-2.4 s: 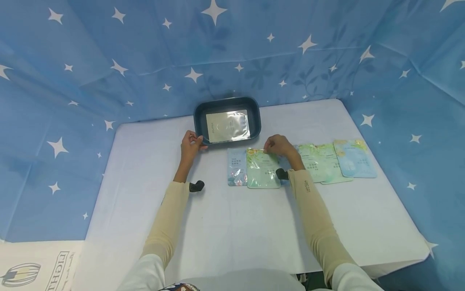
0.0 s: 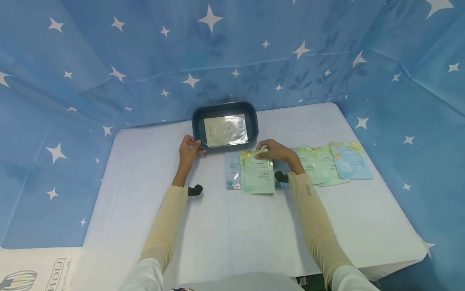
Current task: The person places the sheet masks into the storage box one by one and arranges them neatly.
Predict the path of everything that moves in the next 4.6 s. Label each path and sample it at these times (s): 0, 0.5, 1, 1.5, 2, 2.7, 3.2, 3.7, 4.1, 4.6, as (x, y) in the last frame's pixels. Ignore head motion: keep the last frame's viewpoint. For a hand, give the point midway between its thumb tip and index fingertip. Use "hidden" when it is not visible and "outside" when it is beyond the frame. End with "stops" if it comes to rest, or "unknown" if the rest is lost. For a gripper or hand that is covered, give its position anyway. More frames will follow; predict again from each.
green sheet mask packet: (257, 171) (249, 159) (240, 140) (237, 131) (235, 130) (230, 129) (229, 129) stops
right hand: (260, 155) (257, 144) (256, 130) (254, 124) (252, 123) (249, 121) (240, 128) (237, 132) (240, 133) (242, 133)

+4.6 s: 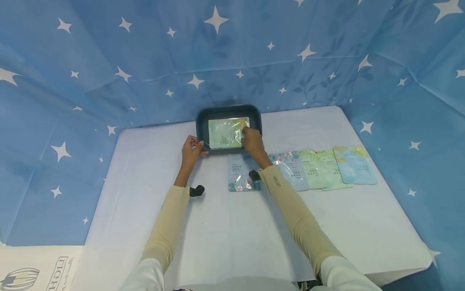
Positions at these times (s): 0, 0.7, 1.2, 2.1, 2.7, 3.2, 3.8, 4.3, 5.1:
right hand: (246, 135) (231, 144) (237, 142) (266, 149) (265, 163) (263, 166) (262, 166) (262, 165) (259, 163)

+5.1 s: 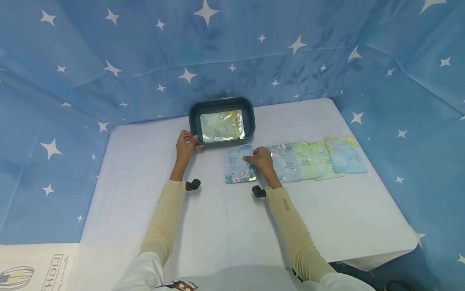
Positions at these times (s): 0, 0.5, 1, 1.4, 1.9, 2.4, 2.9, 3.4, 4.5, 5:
blue floral sheet mask packet: (240, 164) (239, 164) (239, 163) (238, 162) (235, 156) (231, 142) (230, 133) (228, 132) (223, 127) (221, 126)
right hand: (253, 156) (252, 158) (251, 153) (249, 152) (246, 145) (247, 136) (243, 133) (239, 133) (232, 131) (233, 127)

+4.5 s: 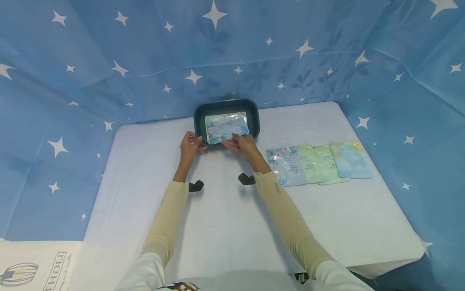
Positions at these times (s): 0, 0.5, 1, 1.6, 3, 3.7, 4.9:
right hand: (237, 133) (238, 129) (239, 128) (240, 131) (245, 137) (276, 135) (307, 157)

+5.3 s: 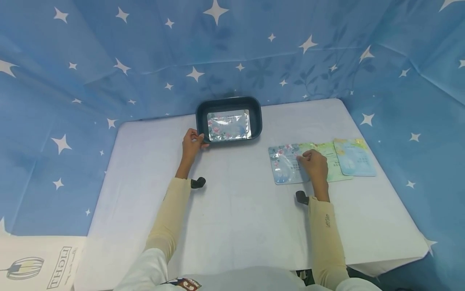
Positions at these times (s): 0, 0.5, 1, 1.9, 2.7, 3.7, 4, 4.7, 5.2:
blue floral sheet mask packet: (287, 164) (288, 164) (290, 161) (284, 156) (261, 133) (235, 124) (230, 124) (225, 127) (226, 126)
right hand: (306, 157) (305, 159) (308, 154) (295, 151) (273, 125) (243, 112) (237, 110) (231, 118) (237, 115)

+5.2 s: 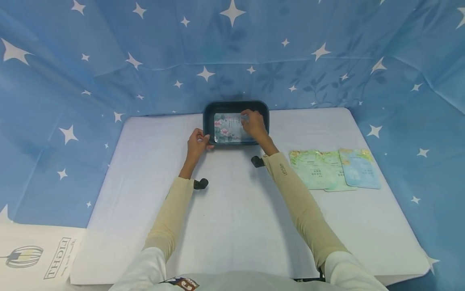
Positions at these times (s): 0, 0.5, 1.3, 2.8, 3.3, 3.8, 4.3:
right hand: (245, 117) (247, 120) (249, 125) (288, 127) (310, 139) (335, 153) (332, 164)

